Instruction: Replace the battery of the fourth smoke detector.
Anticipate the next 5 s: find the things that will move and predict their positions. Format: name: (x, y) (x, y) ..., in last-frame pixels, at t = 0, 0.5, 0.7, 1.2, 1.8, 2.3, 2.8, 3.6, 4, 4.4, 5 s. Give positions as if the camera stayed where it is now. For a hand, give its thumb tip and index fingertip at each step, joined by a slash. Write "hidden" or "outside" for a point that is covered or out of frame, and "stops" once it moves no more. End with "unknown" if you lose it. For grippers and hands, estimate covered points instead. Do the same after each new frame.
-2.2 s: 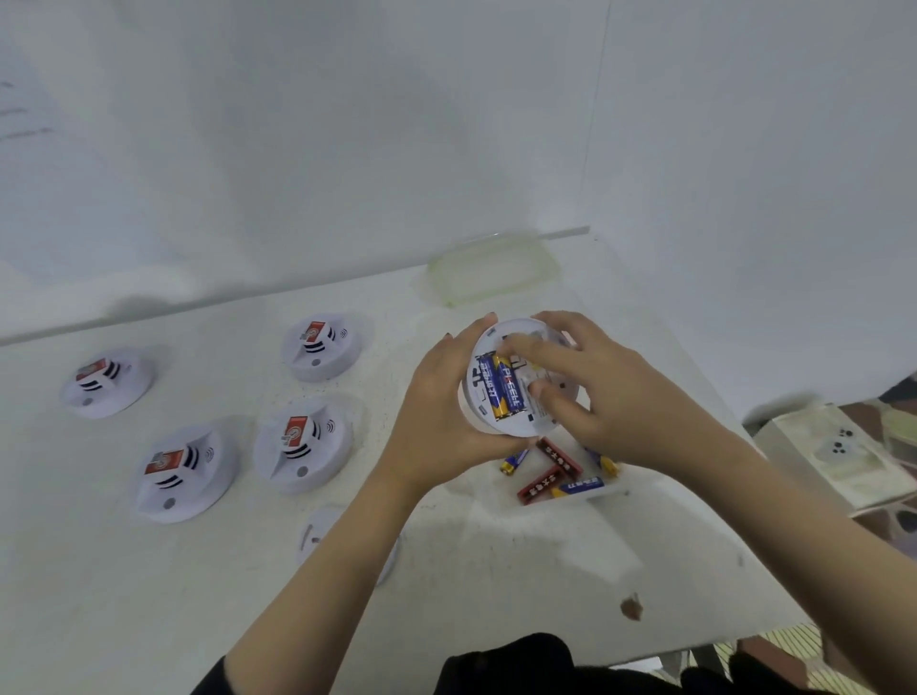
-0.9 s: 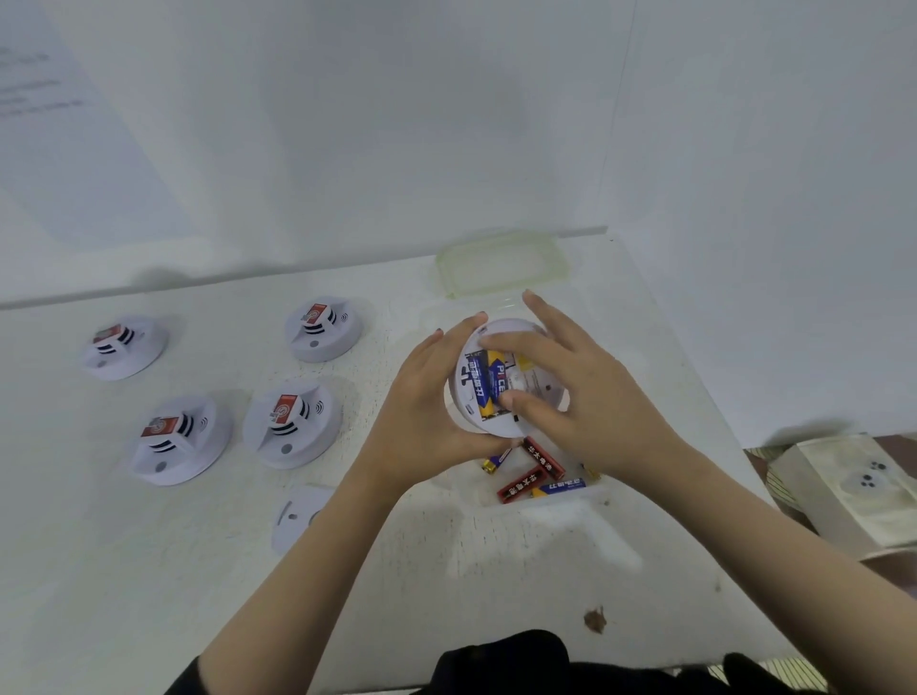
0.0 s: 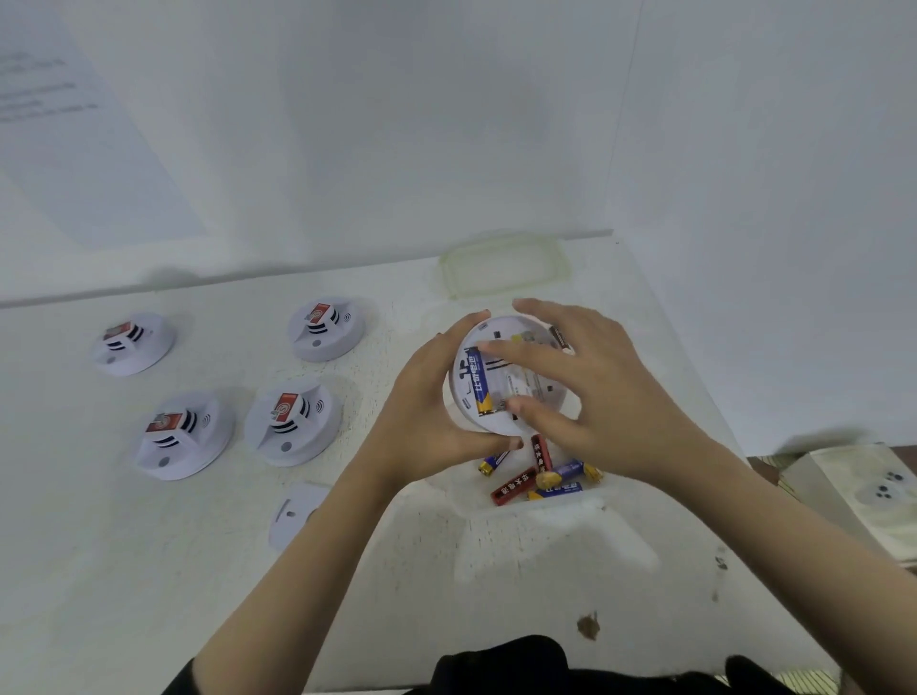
white round smoke detector: (504, 375) (517, 384) (515, 383) (518, 386) (519, 391) (512, 386) (462, 350) (457, 330) (438, 312) (466, 313) (480, 320)
blue and yellow battery: (479, 380) (500, 387) (499, 384) (500, 388) (501, 393) (498, 389) (542, 401) (539, 435) stops
black battery: hidden hidden hidden hidden hidden hidden hidden hidden (503, 313) (485, 278) (485, 293)
left hand: (520, 430)/(485, 318) (539, 429)/(519, 326) (535, 426)/(510, 325) (538, 429)/(512, 333) (542, 431)/(516, 326) (525, 427)/(500, 326) (488, 401)/(437, 303) (490, 377)/(428, 291) (472, 353)/(413, 270) (492, 360)/(438, 276) (503, 367)/(453, 273)
right hand: (509, 392)/(486, 345) (507, 394)/(485, 357) (504, 394)/(487, 356) (505, 407)/(488, 357) (515, 411)/(507, 367) (499, 426)/(490, 365) (562, 397)/(551, 392) (527, 346)/(518, 340) (506, 314)/(515, 311) (494, 271)/(506, 248) (491, 280)/(511, 287)

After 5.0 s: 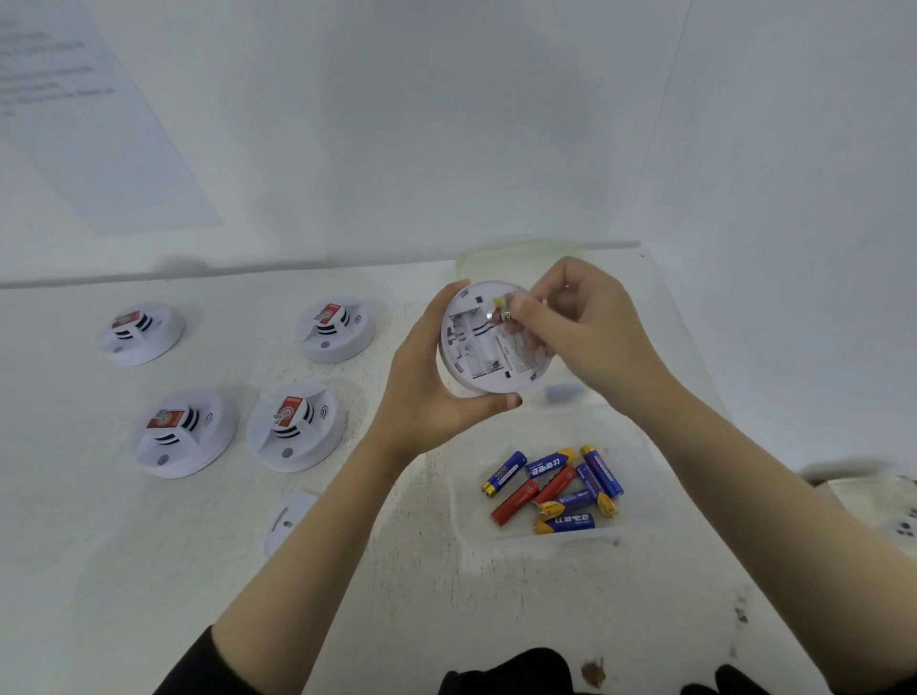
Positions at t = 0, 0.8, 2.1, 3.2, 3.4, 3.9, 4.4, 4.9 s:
white round smoke detector: (496, 338) (510, 357) (509, 356) (474, 348) (473, 347) (482, 347) (488, 348) (501, 347)
black battery: (504, 314) (503, 354) (505, 361) (469, 345) stops
blue and yellow battery: hidden hidden hidden (540, 351) (543, 311) (485, 360) (465, 362) (475, 355)
left hand: (517, 390)/(470, 286) (525, 416)/(485, 309) (537, 414)/(496, 299) (499, 397)/(457, 302) (498, 396)/(456, 301) (509, 399)/(461, 300) (498, 402)/(466, 314) (526, 405)/(475, 292)
right hand: (510, 297)/(532, 307) (499, 346)/(492, 319) (500, 344)/(488, 338) (536, 353)/(556, 355) (554, 309)/(549, 310) (493, 352)/(481, 329) (482, 389)/(473, 380) (478, 374)/(505, 269)

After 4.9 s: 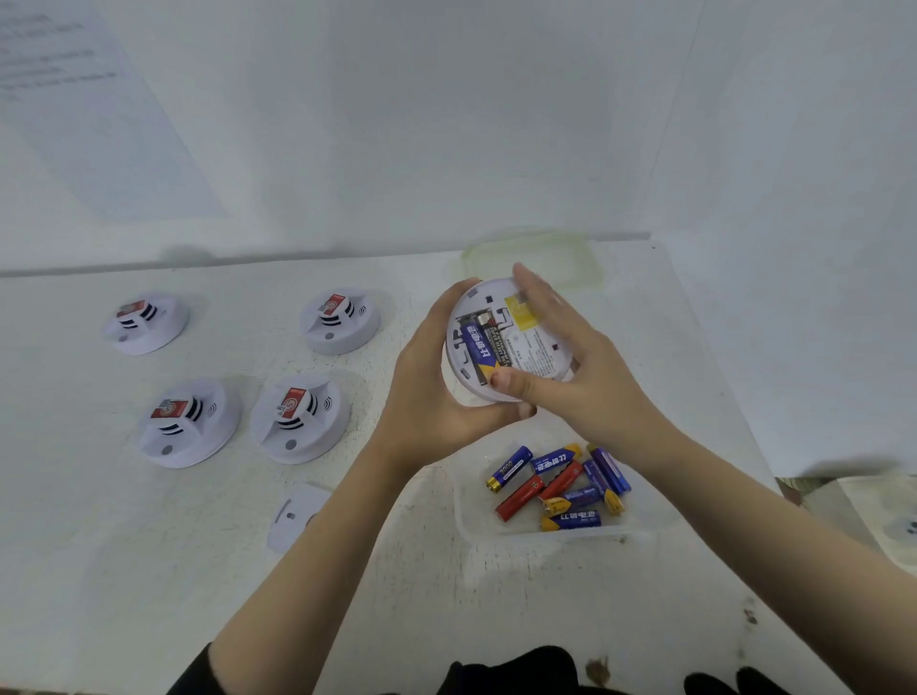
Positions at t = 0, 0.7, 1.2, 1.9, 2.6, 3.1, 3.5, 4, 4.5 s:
white round smoke detector: (507, 341) (508, 358) (436, 399) (142, 500) (178, 537) (195, 528) stops
blue and yellow battery: (480, 350) (476, 371) (387, 416) (106, 512) hidden hidden hidden hidden hidden
white mounting plate: (301, 519) (301, 519) (301, 519) (288, 541) (170, 546) (155, 541) stops
left hand: (532, 400)/(481, 284) (537, 422)/(481, 303) (465, 465)/(417, 344) (141, 590)/(146, 438) (162, 622)/(192, 472) (186, 600)/(200, 471) (183, 599)/(206, 467) (185, 598)/(210, 468) (192, 595)/(204, 470)
right hand: (483, 369)/(513, 261) (479, 393)/(511, 284) (403, 422)/(442, 327) (266, 587)/(317, 494) (175, 576)/(204, 490) (158, 570)/(192, 486) (141, 577)/(193, 493) (156, 568)/(195, 480) (142, 573)/(201, 486)

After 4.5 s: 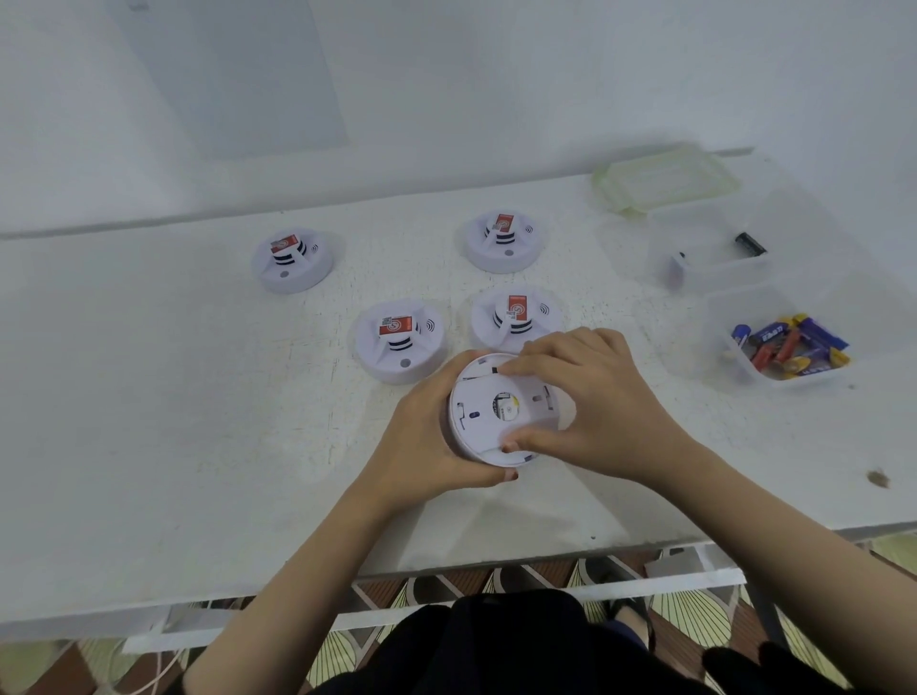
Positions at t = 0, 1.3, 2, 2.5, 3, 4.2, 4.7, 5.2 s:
white round smoke detector: (502, 410) (493, 402) (503, 399) (496, 401) (500, 391) (501, 395) (515, 369) (498, 383)
white mounting plate: (506, 407) (499, 396) (509, 395) (502, 397) (504, 385) (512, 390) hidden hidden
left hand: (514, 465)/(495, 357) (506, 461)/(484, 352) (522, 461)/(493, 347) (510, 459)/(492, 346) (510, 454)/(491, 335) (534, 442)/(503, 298) (540, 432)/(491, 318) (467, 397)/(469, 352)
right hand: (498, 439)/(499, 371) (509, 427)/(490, 362) (511, 430)/(505, 360) (533, 428)/(496, 352) (519, 421)/(494, 339) (480, 427)/(485, 338) (559, 378)/(531, 342) (557, 348)/(522, 369)

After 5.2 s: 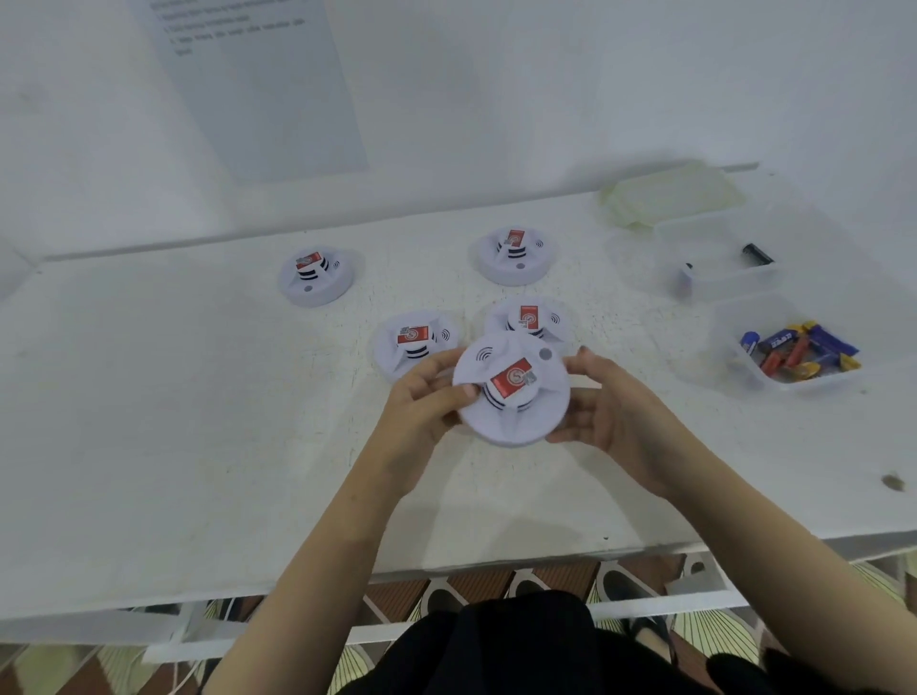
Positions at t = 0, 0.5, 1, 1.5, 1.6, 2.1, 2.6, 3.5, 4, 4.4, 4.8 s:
left hand: (481, 400)/(483, 359) (521, 412)/(495, 353) (517, 423)/(495, 336) (506, 411)/(490, 339) (511, 410)/(492, 339) (508, 412)/(490, 340) (507, 412)/(492, 341) (504, 418)/(491, 344) (498, 418)/(489, 345) stops
right hand: (566, 353)/(534, 374) (546, 378)/(527, 360) (523, 424)/(533, 330) (525, 427)/(532, 338) (523, 425)/(530, 339) (523, 426)/(527, 338) (521, 428)/(525, 340) (532, 410)/(528, 343) (530, 411)/(526, 346) (525, 407)/(526, 342) (526, 404)/(522, 339)

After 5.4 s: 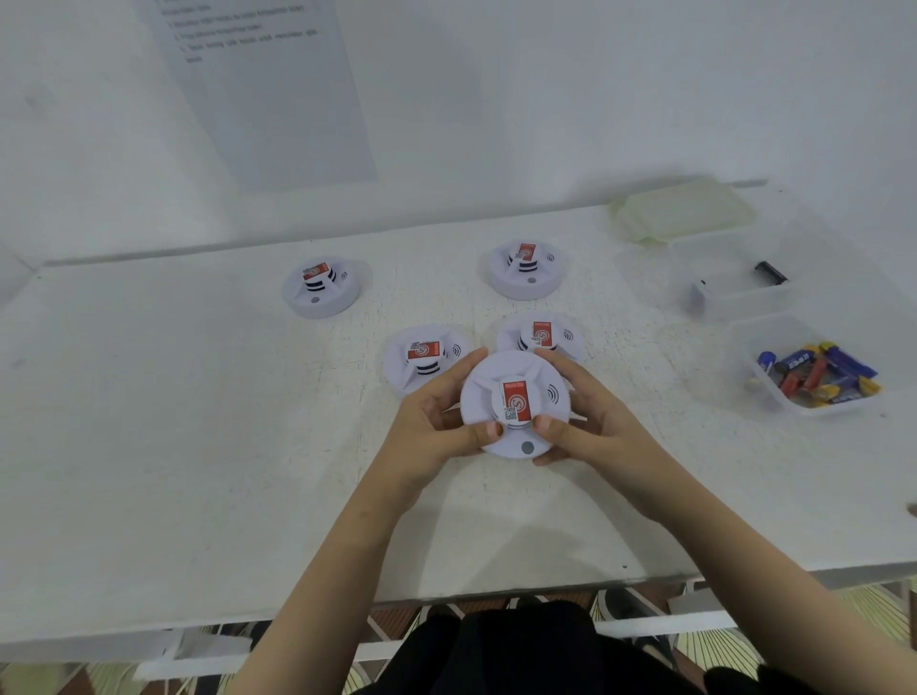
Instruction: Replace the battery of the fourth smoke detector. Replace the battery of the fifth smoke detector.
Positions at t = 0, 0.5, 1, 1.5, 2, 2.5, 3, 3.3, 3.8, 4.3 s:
white round smoke detector: (514, 404) (484, 332) (425, 244) (425, 271) stops
white round smoke detector: (322, 285) (322, 285) (322, 285) (322, 285) (322, 285) (322, 286) (342, 272) (413, 291) (485, 346) (516, 362)
left hand: (501, 429)/(489, 357) (483, 397)/(461, 289) (423, 295)/(401, 217) (421, 307)/(407, 243) (341, 324)/(318, 302) (331, 357)/(316, 349) (341, 295)/(266, 223) (432, 347)/(365, 236) (508, 404)/(449, 301) (532, 423)/(493, 308)
right hand: (529, 419)/(530, 353) (485, 390)/(491, 286) (428, 289)/(442, 213) (425, 301)/(440, 249) (363, 283)/(359, 239) (314, 305)/(326, 254) (337, 222)/(346, 278) (442, 227)/(421, 325) (517, 330)/(490, 311) (515, 397)/(499, 301)

